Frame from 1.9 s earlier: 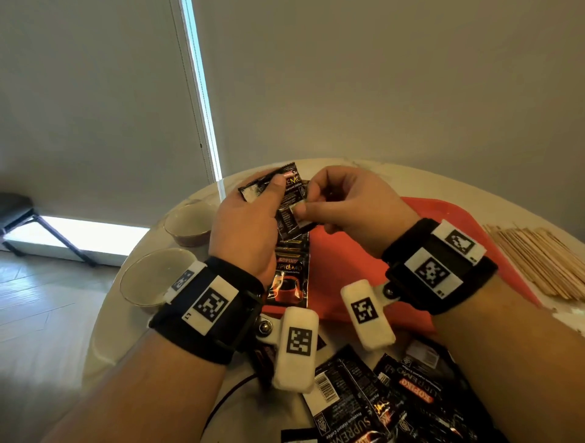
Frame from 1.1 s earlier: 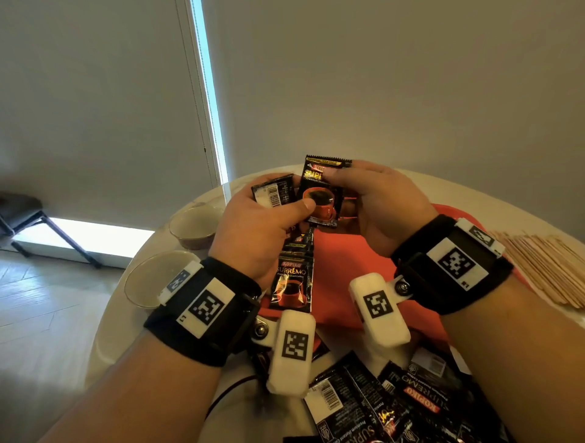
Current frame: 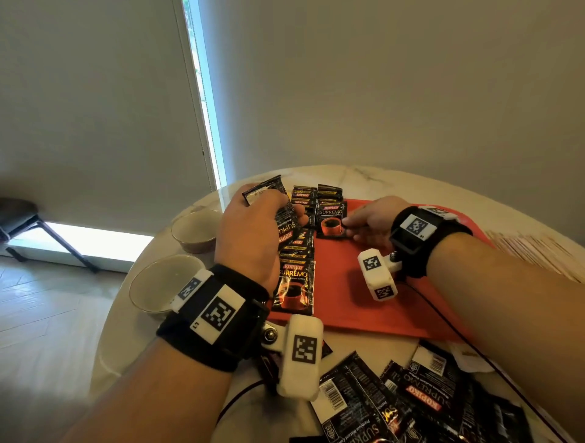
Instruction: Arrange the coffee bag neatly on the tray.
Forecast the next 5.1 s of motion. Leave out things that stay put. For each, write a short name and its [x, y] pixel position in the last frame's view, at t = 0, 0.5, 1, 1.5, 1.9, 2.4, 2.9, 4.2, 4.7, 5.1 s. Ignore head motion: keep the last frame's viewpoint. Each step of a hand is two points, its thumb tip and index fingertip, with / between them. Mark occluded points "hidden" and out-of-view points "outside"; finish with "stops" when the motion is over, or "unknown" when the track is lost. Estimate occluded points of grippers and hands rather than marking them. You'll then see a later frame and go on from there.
black coffee sachet: [331, 220] [328, 223] [329, 225] [331, 229] [333, 233] hidden hidden hidden hidden hidden
black coffee sachet: [276, 205] [277, 204] [305, 210] [331, 201] [315, 196] [333, 224] [328, 228] [331, 233] stops
bunch of black coffee sachets: hidden hidden hidden hidden hidden hidden hidden outside [305, 377] [281, 314]
black coffee sachet: hidden hidden hidden hidden hidden hidden hidden hidden [365, 381] [395, 371]
left hand: [283, 197]/[280, 189] [285, 196]/[281, 187] [298, 194]/[287, 193] [315, 198]/[319, 192] [299, 199]/[302, 190] [288, 196]/[281, 187] [285, 195]/[279, 184] outside/[366, 403] [297, 354]/[321, 337] [265, 300]/[279, 278]
right hand: [345, 226]/[346, 227] [343, 224]/[345, 226] [332, 222]/[309, 188] [340, 165]/[333, 177] [328, 200]/[329, 196] [350, 230]/[352, 227] [340, 229]/[344, 231] outside/[374, 389] [420, 326]/[410, 314] [427, 255]/[414, 230]

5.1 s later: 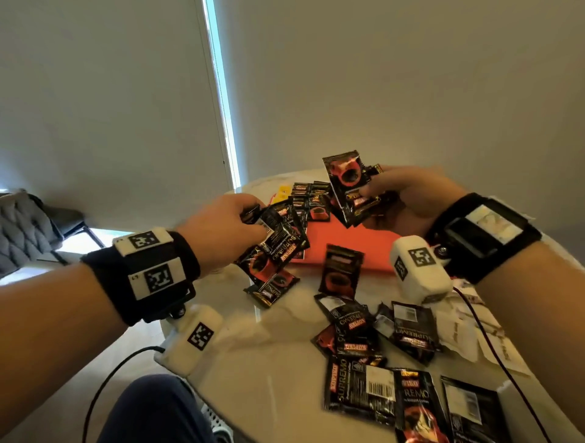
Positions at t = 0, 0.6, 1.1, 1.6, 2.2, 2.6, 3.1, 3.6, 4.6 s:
bunch of black coffee sachets: [276, 239] [310, 197] [312, 183] [292, 182] [289, 180] [292, 180] [283, 178] [275, 174] [274, 174]
black coffee sachet: hidden hidden hidden [305, 176] [328, 199] [331, 183] [321, 176] [339, 191] [318, 217]
left hand: [266, 230]/[275, 218] [295, 169]/[303, 178] [316, 173]/[325, 169] [308, 186]/[308, 182] [306, 178]/[304, 169] [317, 200]/[309, 175] [311, 191]/[302, 176] [293, 180]/[285, 175] [289, 181]/[280, 174]
right hand: [360, 198]/[354, 185] [322, 200]/[314, 182] [321, 188]/[322, 175] [310, 189]/[326, 182] [332, 204]/[331, 194] [335, 163]/[340, 163] [334, 171]/[334, 164] [345, 201]/[344, 195] [328, 208]/[333, 211]

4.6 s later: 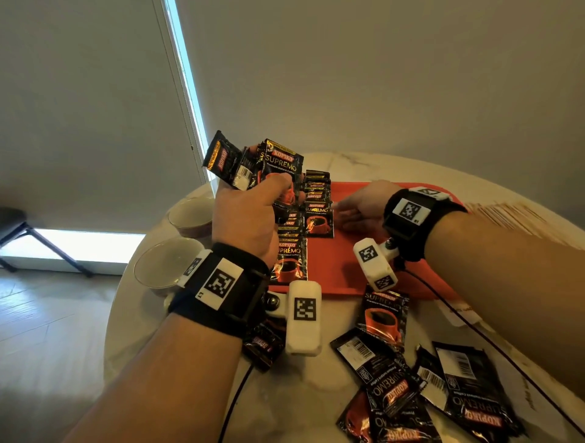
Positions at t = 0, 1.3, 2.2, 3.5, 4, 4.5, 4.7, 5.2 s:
bunch of black coffee sachets: [263, 169] [255, 170] [258, 169] [271, 179] [260, 174] [263, 175] [262, 174] [267, 179]
black coffee sachet: hidden [329, 163] [319, 227] [321, 225] [321, 225] hidden hidden hidden
black coffee sachet: hidden hidden [273, 170] [312, 178] [307, 169] [325, 224] [322, 225] [321, 229]
left hand: [284, 179]/[271, 169] [278, 171]/[263, 169] [282, 172]/[269, 166] [302, 181]/[302, 179] [296, 178]/[288, 175] [274, 174]/[274, 175] [273, 173]/[274, 174] [275, 175]/[277, 178]
right hand: [333, 208]/[338, 211] [339, 173]/[341, 168] [334, 219]/[341, 220] [321, 168]/[325, 166] [320, 181]/[324, 174] [340, 232]/[342, 228] [335, 234]/[338, 230] [336, 221]/[340, 223]

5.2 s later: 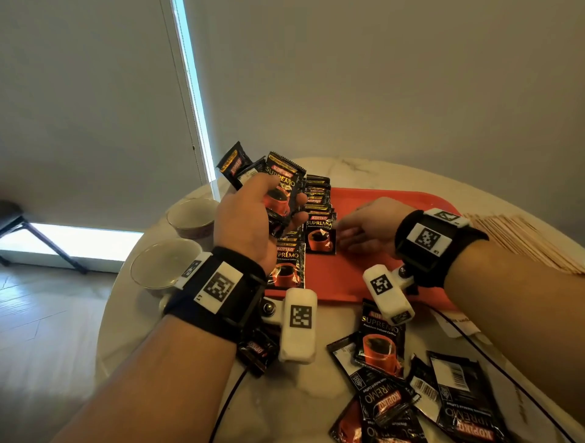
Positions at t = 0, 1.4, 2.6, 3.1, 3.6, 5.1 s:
bunch of black coffee sachets: [268, 183] [261, 187] [269, 194] [280, 188] [267, 179] [256, 178]
black coffee sachet: [282, 186] [322, 236] [322, 247] [322, 247] [322, 247] hidden
black coffee sachet: hidden [276, 207] [280, 210] [302, 188] [320, 178] [334, 247]
left hand: [276, 179]/[277, 182] [283, 188]/[279, 181] [282, 187]/[284, 181] [298, 172]/[294, 180] [293, 183]/[296, 183] [278, 186]/[279, 174]
right hand: [334, 227]/[339, 229] [340, 245]/[342, 240] [342, 216]/[341, 219] [308, 208]/[316, 198] [333, 172]/[338, 168] [346, 252]/[348, 247]

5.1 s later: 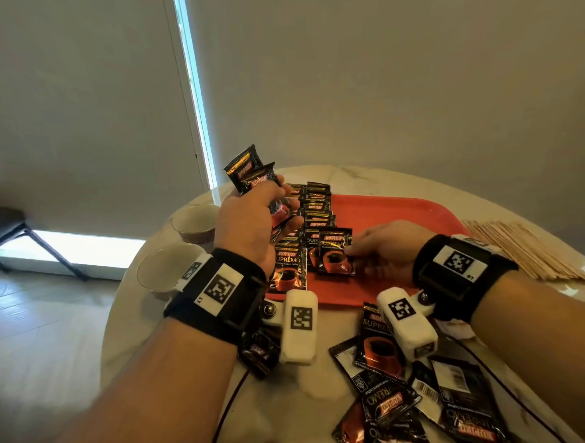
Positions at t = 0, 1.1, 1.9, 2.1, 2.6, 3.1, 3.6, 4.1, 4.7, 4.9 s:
bunch of black coffee sachets: [260, 185] [285, 194] [277, 190] [276, 188] [267, 197] [271, 197] [284, 196] hidden hidden hidden
black coffee sachet: [335, 251] [327, 261] [327, 261] [327, 261] hidden hidden hidden hidden hidden hidden
black coffee sachet: hidden [301, 202] [319, 206] [320, 210] [328, 265] [324, 268] [325, 270] [325, 270] hidden hidden
black coffee sachet: hidden hidden hidden hidden [281, 217] [284, 216] [297, 213] [307, 224] [321, 269] [320, 271]
black coffee sachet: hidden hidden [274, 182] [274, 183] [254, 176] [258, 176] [274, 179] [279, 189] [280, 202] [286, 205]
left hand: [281, 191]/[282, 180] [294, 182]/[298, 190] [311, 196]/[307, 195] [315, 201]/[310, 195] [279, 189]/[280, 189] [284, 192]/[286, 191] [305, 198]/[302, 194] [300, 193]/[300, 191] [290, 192]/[292, 195] [295, 201]/[297, 200]
right hand: [347, 257]/[349, 252] [325, 200]/[330, 205] [324, 215]/[327, 213] [332, 206]/[331, 206] [347, 264]/[348, 261] [340, 265]/[341, 262] [328, 210]/[331, 212] [324, 217]/[324, 208] [337, 259]/[341, 261] [351, 236]/[352, 244]

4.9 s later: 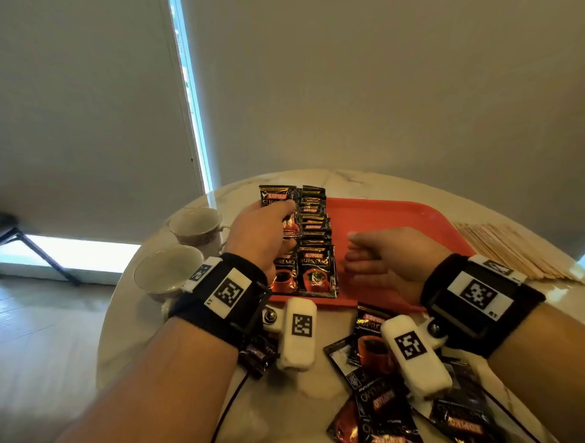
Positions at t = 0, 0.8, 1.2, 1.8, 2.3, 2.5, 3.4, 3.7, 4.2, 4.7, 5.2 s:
black coffee sachet: [281, 208] [281, 213] [272, 209] [268, 206] [296, 211] [316, 217] [346, 185] [337, 199] [334, 198] [350, 215] [350, 215]
left hand: [290, 204]/[291, 203] [292, 208]/[291, 205] [280, 201]/[282, 201] [275, 202]/[276, 202] [305, 210]/[303, 200] [325, 220]/[319, 209] [287, 189]/[287, 196] [280, 191]/[282, 195] [281, 194]/[282, 197] [329, 209]/[328, 214] outside/[320, 361]
right hand: [344, 238]/[345, 246] [346, 197]/[343, 216] [344, 184]/[340, 210] [340, 168]/[334, 193] [340, 163]/[332, 179] [320, 201]/[324, 202] [350, 201]/[353, 195] [342, 207]/[344, 208] [344, 207]/[347, 208] [350, 238]/[354, 233] outside/[411, 397]

